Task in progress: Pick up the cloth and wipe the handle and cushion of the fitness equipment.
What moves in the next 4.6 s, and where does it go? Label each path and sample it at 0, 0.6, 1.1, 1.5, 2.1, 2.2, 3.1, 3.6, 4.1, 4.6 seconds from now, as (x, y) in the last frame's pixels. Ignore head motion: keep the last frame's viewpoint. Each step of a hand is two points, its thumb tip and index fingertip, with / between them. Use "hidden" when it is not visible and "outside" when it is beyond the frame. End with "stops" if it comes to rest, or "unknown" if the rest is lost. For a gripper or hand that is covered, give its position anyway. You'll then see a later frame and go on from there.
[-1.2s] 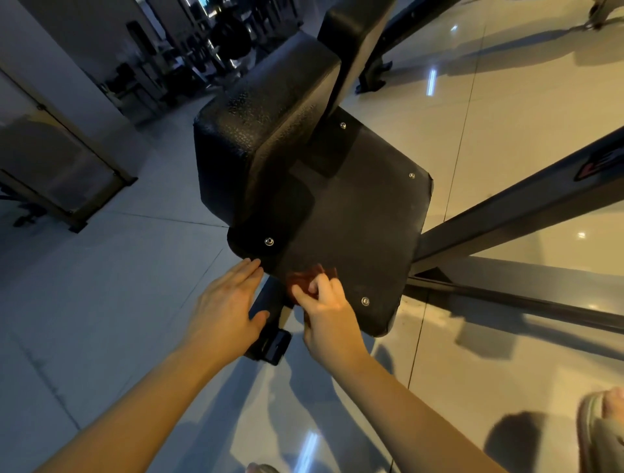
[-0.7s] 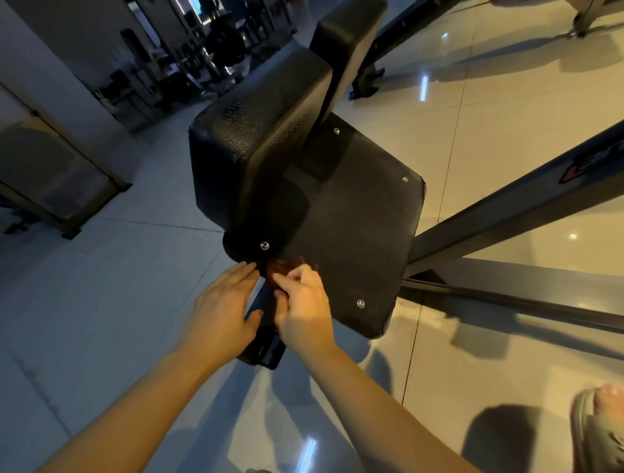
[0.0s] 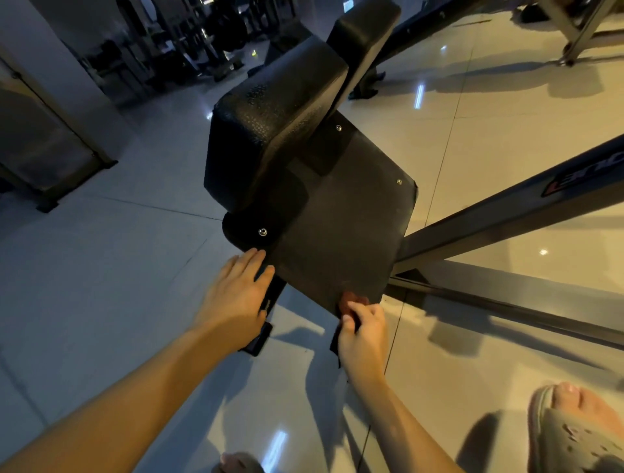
dark reddish-brown cloth: (350, 304) (321, 365) (550, 346) outside hidden hidden hidden hidden hidden hidden
left hand: (263, 311)/(268, 262) (291, 307)/(291, 269) (519, 339)/(497, 287) outside unknown
right hand: (346, 314)/(345, 302) (335, 347)/(320, 341) (574, 328)/(565, 324) outside unknown

